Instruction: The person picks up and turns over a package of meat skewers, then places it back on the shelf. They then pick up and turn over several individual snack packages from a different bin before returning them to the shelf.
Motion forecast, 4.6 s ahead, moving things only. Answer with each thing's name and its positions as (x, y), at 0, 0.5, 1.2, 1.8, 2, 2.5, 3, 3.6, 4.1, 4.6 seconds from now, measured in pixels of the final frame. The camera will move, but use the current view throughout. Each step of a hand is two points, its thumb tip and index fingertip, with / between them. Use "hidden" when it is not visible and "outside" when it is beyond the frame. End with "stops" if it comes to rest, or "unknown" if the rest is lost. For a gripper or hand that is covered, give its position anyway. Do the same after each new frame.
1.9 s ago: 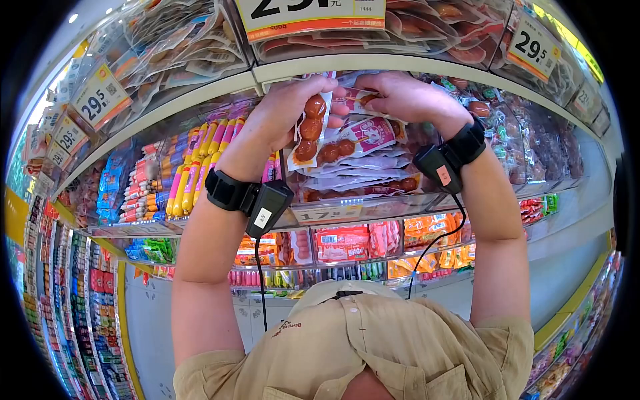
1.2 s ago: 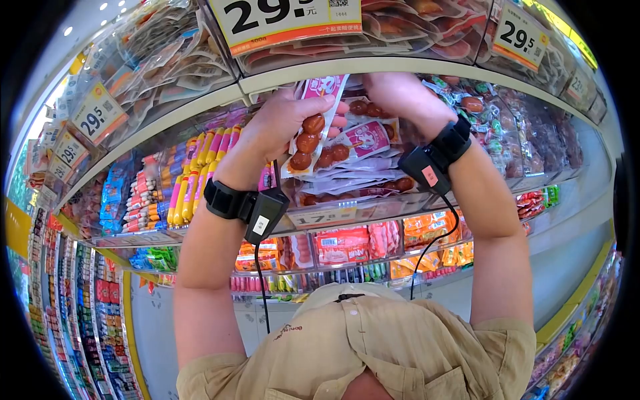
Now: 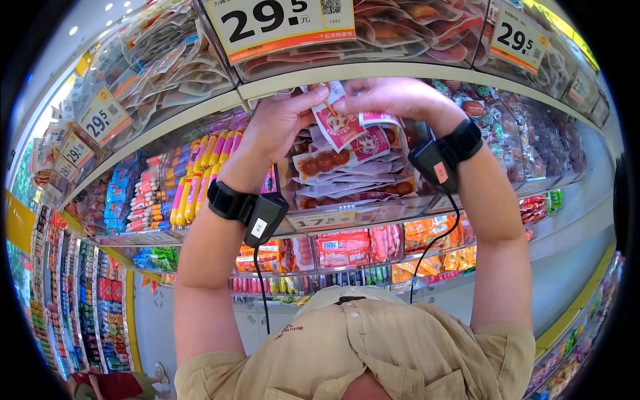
pink and white meat skewer package: (378, 117) (388, 121) (392, 117) (355, 114) (352, 120) (364, 107) (346, 133) (348, 126) (361, 126) (394, 131)
pink and white meat skewer package: (333, 115) (346, 113) (346, 124) (372, 119) (372, 119) (372, 119) hidden hidden hidden hidden
left hand: (325, 89)/(326, 72) (326, 103)/(313, 72) (318, 134)/(311, 125) (349, 110)/(340, 98) (349, 122)/(350, 111) (322, 84)/(313, 76) (322, 115)/(320, 122) (328, 138)/(327, 133) (328, 141)/(323, 132) (327, 138)/(316, 134)
right hand: (338, 109)/(339, 111) (359, 114)/(367, 112) (378, 60)/(370, 65) (366, 51)/(355, 50) (362, 54)/(345, 56) (359, 99)/(357, 103) (361, 134)/(350, 119) (365, 141)/(365, 129) (395, 155)/(396, 140) (416, 222)/(423, 209)

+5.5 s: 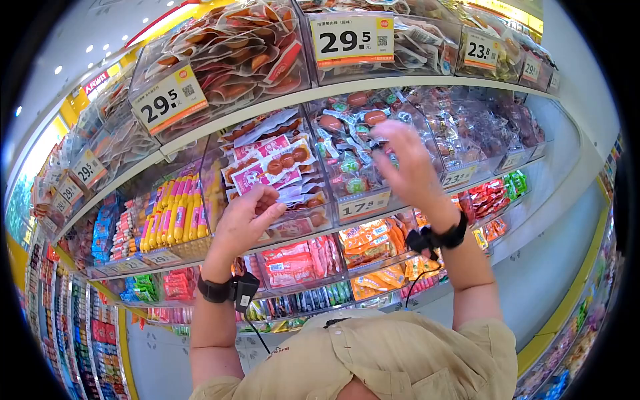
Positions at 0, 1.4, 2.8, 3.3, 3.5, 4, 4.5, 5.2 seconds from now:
left hand: (282, 207)/(276, 201) (279, 207)/(272, 201) (349, 129)/(355, 110) (352, 131)/(344, 110) (356, 125)/(349, 106) (352, 134)/(345, 114) (345, 116)/(345, 108) (361, 107)/(359, 109)
right hand: (380, 156)/(378, 135) (346, 143)/(334, 100) (365, 113)/(358, 102) (373, 130)/(354, 98) (370, 126)/(353, 94) (364, 121)/(351, 96) (362, 101)/(356, 100) (364, 103)/(355, 106)

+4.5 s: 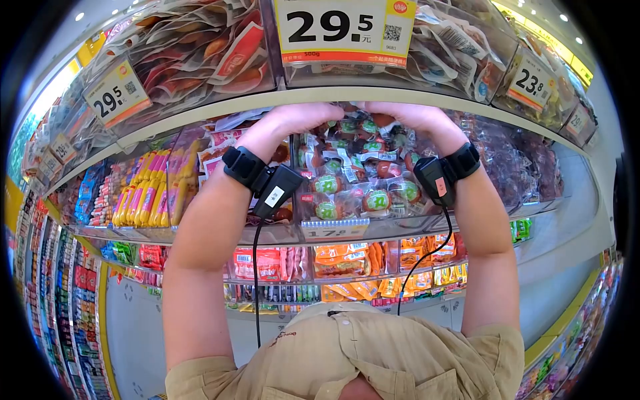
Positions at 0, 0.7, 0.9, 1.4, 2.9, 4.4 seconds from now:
brown egg snack with green label: hidden hidden hidden hidden (375, 126) (342, 116)
left hand: (340, 117)/(345, 107) (355, 116)/(356, 115) (355, 105)/(353, 103) (339, 86)/(343, 87) (298, 81)/(301, 79) (313, 90)/(317, 86)
right hand: (363, 105)/(359, 101) (364, 110)/(354, 109) (373, 106)/(364, 108) (372, 98)/(363, 97) (365, 102)/(354, 109) (355, 108)/(342, 104)

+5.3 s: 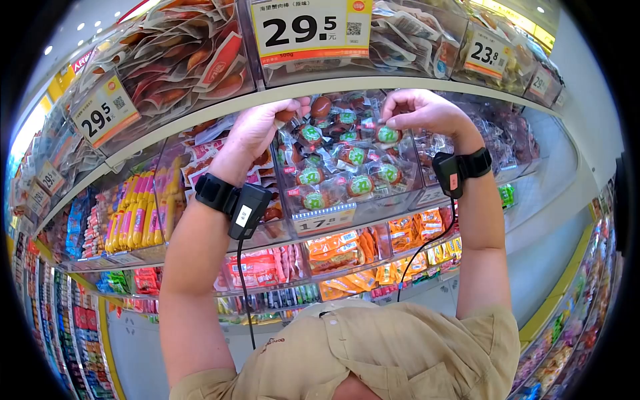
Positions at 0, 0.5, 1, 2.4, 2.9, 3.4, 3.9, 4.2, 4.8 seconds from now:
brown egg snack with green label: (288, 116) (286, 114) (287, 121) (279, 114) (279, 113) (299, 118) (342, 103) (355, 133) (355, 134)
brown egg snack with green label: (352, 156) (352, 156) (352, 156) (311, 168) (320, 159) stops
left hand: (293, 103)/(302, 96) (292, 94)/(301, 92) (293, 94)/(304, 91) (271, 86)/(289, 91) (269, 86)/(286, 90) (292, 106)/(295, 88) (323, 128)/(312, 116) (305, 131)/(315, 111) (302, 146)/(315, 125)
right hand: (390, 125)/(386, 123) (385, 131)/(383, 122) (297, 112)/(300, 105) (325, 169)/(333, 153) (327, 150)/(335, 146) (307, 125)/(300, 116) (353, 100)/(334, 103) (351, 131)/(349, 130) (337, 125)/(332, 120)

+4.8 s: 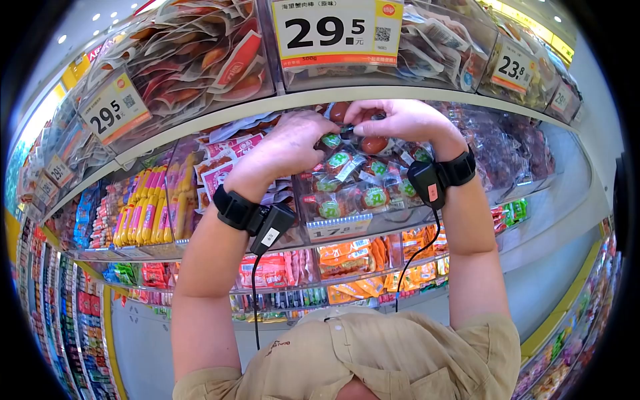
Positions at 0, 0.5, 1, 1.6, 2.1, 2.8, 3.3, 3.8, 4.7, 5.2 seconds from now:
brown egg snack with green label: (340, 112) (334, 121) (340, 118) (346, 114) (340, 122) (332, 147) (334, 148) (339, 140) stops
left hand: (321, 151)/(334, 130) (333, 120)/(332, 115) (335, 107)/(342, 113) (335, 126)/(340, 111) (314, 118)/(314, 107) (307, 134)/(303, 131) (309, 147)/(305, 139) (308, 132)/(304, 132) (340, 126)/(326, 106) (331, 113)/(330, 105)
right hand: (358, 132)/(352, 126) (356, 154)/(351, 130) (349, 113)/(345, 110) (356, 111)/(351, 119) (345, 129)/(337, 111) (346, 142)/(327, 133) (347, 139)/(333, 131) (363, 94)/(352, 94) (368, 105)/(363, 111) (372, 84)/(346, 96)

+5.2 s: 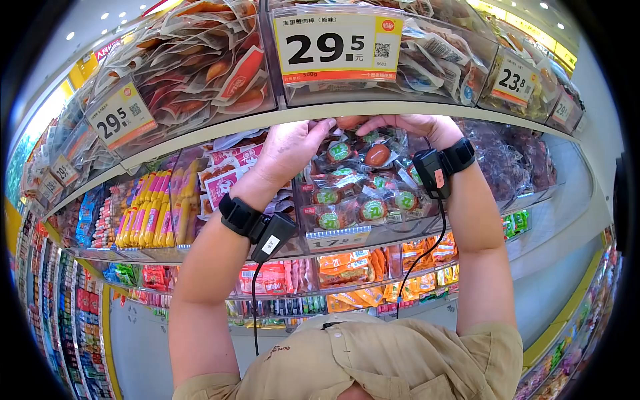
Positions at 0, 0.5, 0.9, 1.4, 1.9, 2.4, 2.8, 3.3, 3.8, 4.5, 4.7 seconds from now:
brown egg snack with green label: (350, 122) (375, 123) (392, 128) (395, 134) (366, 135) (356, 128) (355, 147) stops
left hand: (332, 126)/(332, 117) (340, 143)/(337, 123) (339, 150)/(335, 135) (344, 160)/(340, 144) (340, 157)/(339, 144) (328, 128)/(331, 120) (341, 151)/(341, 142) stops
right hand: (373, 97)/(347, 109) (394, 95)/(385, 106) (387, 120)/(384, 130) (379, 120)/(377, 130) (350, 129)/(351, 138) (360, 113)/(362, 123) (359, 131)/(363, 134) (375, 105)/(377, 107) (368, 107)/(369, 106) (383, 110)/(383, 107) (393, 113)/(392, 109)

